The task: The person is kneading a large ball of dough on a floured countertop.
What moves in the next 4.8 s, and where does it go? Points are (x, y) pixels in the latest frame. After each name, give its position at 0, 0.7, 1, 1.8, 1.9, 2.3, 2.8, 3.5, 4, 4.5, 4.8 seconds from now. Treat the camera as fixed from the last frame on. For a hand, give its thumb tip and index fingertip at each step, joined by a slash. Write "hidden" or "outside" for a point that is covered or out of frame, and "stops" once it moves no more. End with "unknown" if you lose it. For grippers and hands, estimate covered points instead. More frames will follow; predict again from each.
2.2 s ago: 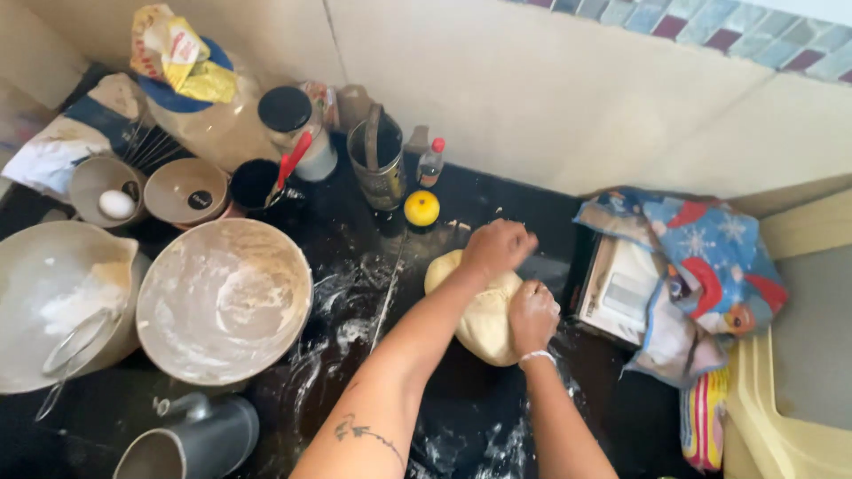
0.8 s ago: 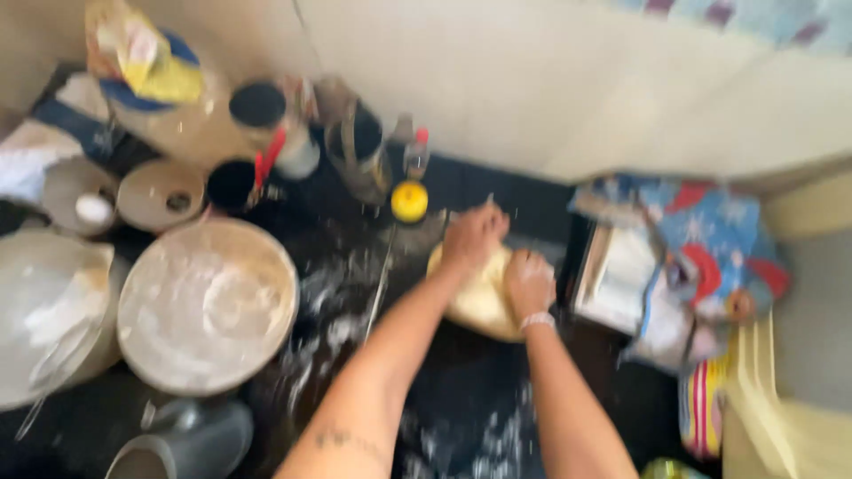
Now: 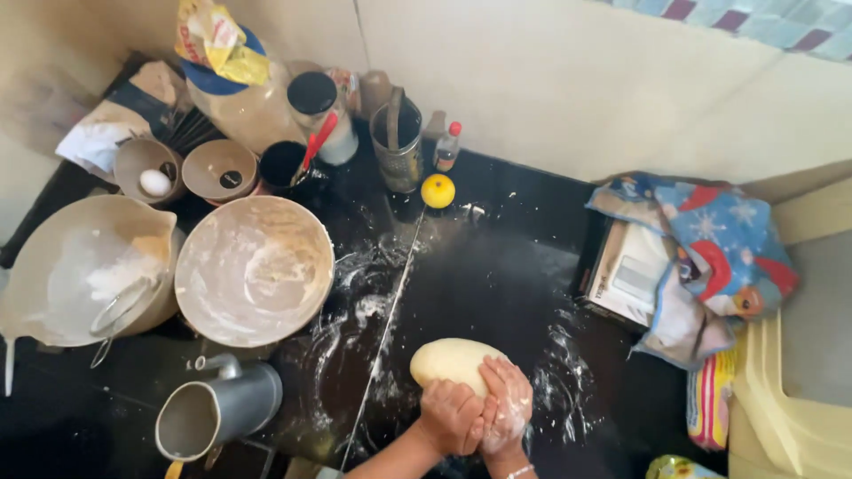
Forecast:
ball of pale dough: (458, 370) (485, 293) (489, 332) (496, 283) (491, 292) (466, 359) (493, 300) (486, 305) (477, 302) (482, 289) (492, 280)
left hand: (484, 419)/(474, 411) (508, 220)/(512, 227) (504, 257)/(496, 278) (532, 223)/(517, 214) (517, 199)/(508, 226) (513, 336)/(497, 358) (522, 271)/(506, 278) (500, 379)/(495, 347) (497, 352)/(517, 335) (488, 363)/(514, 336) (492, 353)/(516, 329)
right hand: (496, 396)/(483, 368) (528, 278)/(532, 272) (537, 294)/(532, 278) (535, 242)/(535, 237) (532, 265)/(538, 258) (508, 352)/(515, 327) (527, 281)/(528, 269) (553, 293)/(545, 286) (488, 263)/(489, 250) (496, 240)/(499, 246) (509, 197)/(514, 206)

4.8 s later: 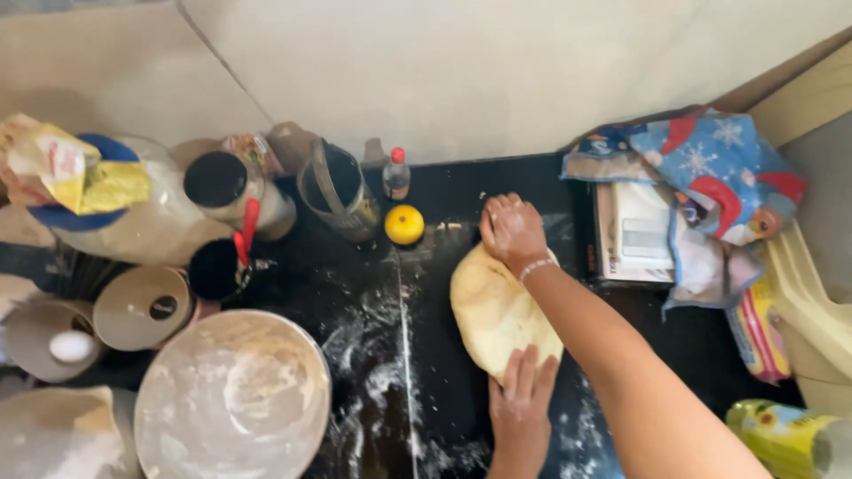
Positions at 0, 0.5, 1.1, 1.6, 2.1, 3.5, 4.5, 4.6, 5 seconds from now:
ball of pale dough: (503, 311) (517, 346) (503, 313) (513, 348) (503, 317) (516, 368) (501, 335) (500, 336) (529, 386)
left hand: (536, 393)/(553, 360) (548, 417)/(558, 385) (542, 393)/(554, 368) (548, 419)/(554, 386) (536, 406)/(556, 369) (548, 448)/(559, 407) (483, 334)/(441, 309) (484, 329)/(447, 322) (533, 443)/(492, 426)
right hand: (485, 212)/(493, 219) (521, 345)/(527, 363) (481, 203)/(491, 215) (520, 342)/(526, 356) (479, 222)/(487, 232) (519, 355)/(540, 376) (540, 271)/(566, 269) (539, 286)/(541, 276) (493, 346)/(511, 363)

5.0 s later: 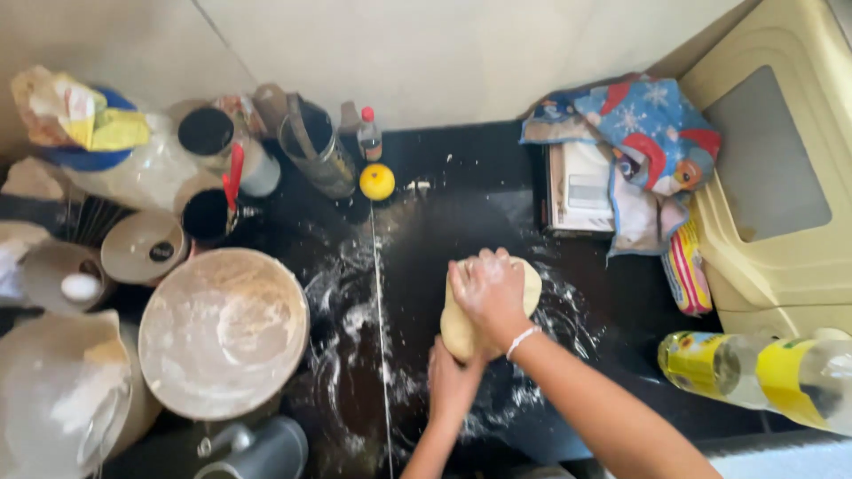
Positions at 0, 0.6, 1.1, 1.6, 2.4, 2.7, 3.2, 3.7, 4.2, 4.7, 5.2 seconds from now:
ball of pale dough: (485, 303) (472, 269) (482, 290) (461, 276) (476, 282) (472, 269) (485, 294) (464, 268) (466, 291) (473, 293) (478, 257)
left hand: (488, 352)/(455, 344) (490, 358)/(472, 320) (483, 362)/(474, 336) (480, 357)/(465, 331) (459, 333)/(423, 292) (496, 329)/(460, 283) (493, 348)/(457, 313) (481, 342)/(443, 290) (456, 210)/(458, 202) (493, 281)/(477, 264) (510, 206)/(491, 208)
right hand: (452, 266)/(469, 282) (450, 168)/(455, 171) (462, 282)/(474, 304) (429, 168)/(438, 171) (445, 244)/(458, 251) (431, 190)/(436, 191) (474, 292)/(481, 317) (426, 201)/(434, 200) (477, 266)/(477, 253) (516, 313)/(513, 325) (520, 250)/(528, 243)

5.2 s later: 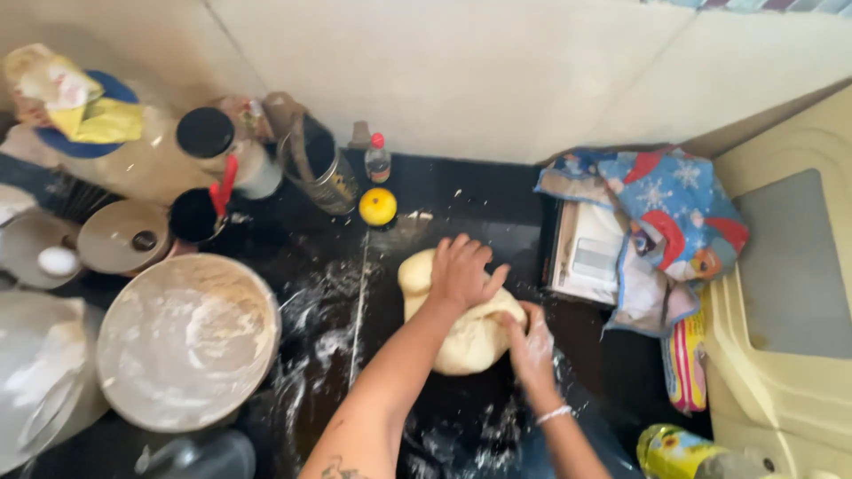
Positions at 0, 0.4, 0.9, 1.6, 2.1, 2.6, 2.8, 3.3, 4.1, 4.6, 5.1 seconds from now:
ball of pale dough: (462, 314) (452, 342) (454, 353) (431, 344) (427, 335) (439, 317) (432, 377) (427, 349) (442, 316) (432, 390) (462, 314)
left hand: (504, 269)/(485, 266) (469, 253)/(450, 274) (457, 302)/(459, 316) (453, 283)/(447, 306) (456, 304)/(455, 282) (501, 266)/(465, 262) (456, 318)/(439, 295) (448, 372)/(456, 332) (452, 245)/(445, 252) (454, 438)/(448, 418) (468, 236)/(461, 243)
right hand: (507, 316)/(518, 307) (479, 351)/(481, 343) (483, 396)/(494, 374) (430, 399)/(447, 401) (428, 449)/(417, 414) (526, 374)/(517, 359) (487, 353)/(480, 340) (465, 372)/(467, 333) (498, 300)/(496, 288) (449, 414)/(456, 377) (486, 251)/(490, 250)

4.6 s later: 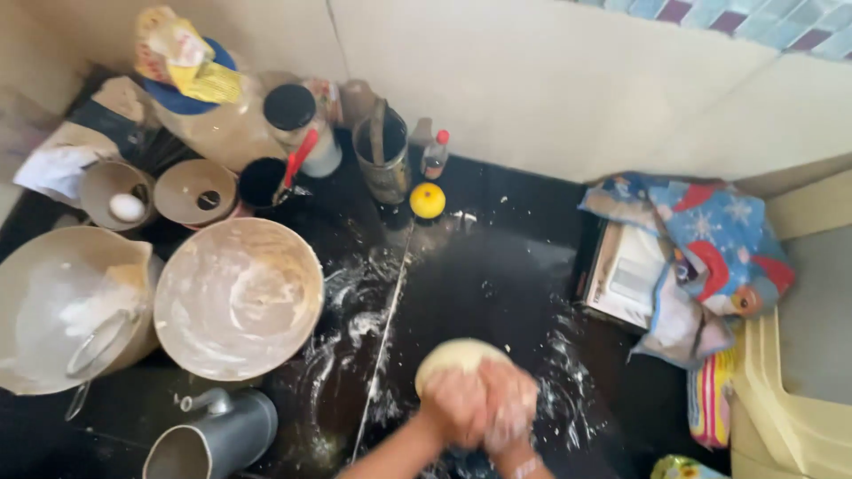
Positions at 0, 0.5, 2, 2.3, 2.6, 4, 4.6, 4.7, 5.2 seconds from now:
ball of pale dough: (463, 373) (496, 308) (479, 343) (477, 332) (487, 311) (474, 323) (472, 337) (479, 320) (492, 306)
left hand: (487, 415)/(479, 399) (513, 233)/(505, 239) (512, 289)/(489, 304) (486, 277)/(480, 287) (510, 233)/(498, 231) (484, 242)/(472, 259) (505, 309)/(497, 310) (516, 274)/(508, 277) (463, 220)/(458, 251)
right hand: (474, 400)/(484, 366) (525, 252)/(529, 251) (465, 362)/(498, 359) (463, 373)/(493, 363) (505, 394)/(526, 370) (516, 299)/(519, 315) (540, 304)/(533, 300) (546, 288)/(533, 285) (545, 251)/(529, 262)

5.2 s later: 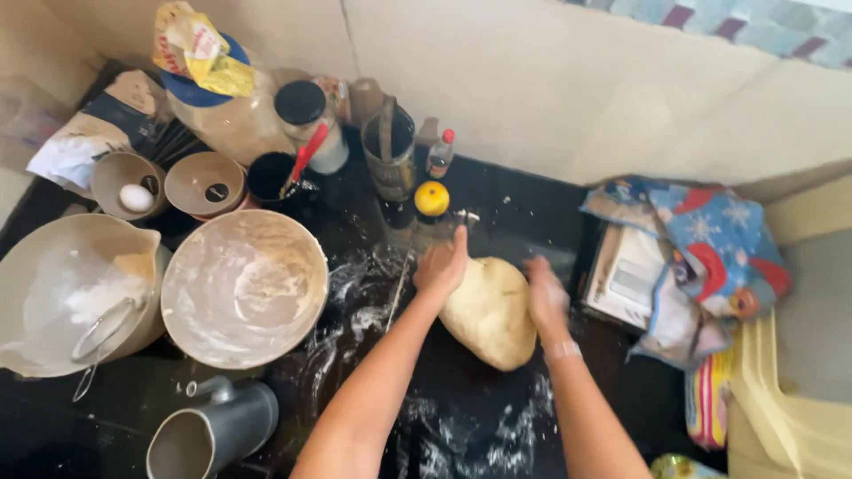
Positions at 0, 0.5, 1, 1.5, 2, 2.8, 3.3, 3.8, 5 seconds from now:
ball of pale dough: (489, 311) (488, 356) (494, 311) (500, 332) (498, 318) (471, 339) (481, 304) (486, 343) (474, 320)
left hand: (462, 226)/(457, 256) (493, 347)/(485, 310) (515, 253)/(498, 264) (494, 270)/(489, 274) (521, 375)/(500, 331) (484, 410)/(500, 380) (483, 391)/(501, 347) (492, 422)/(501, 366) (463, 425)/(482, 364)
right hand: (542, 258)/(526, 269) (495, 349)/(497, 328) (522, 271)/(525, 263) (536, 298)/(523, 320) (524, 267)/(518, 273) (472, 317)/(463, 306) (472, 234)/(482, 232) (468, 348)/(477, 368) (465, 284)/(470, 298)

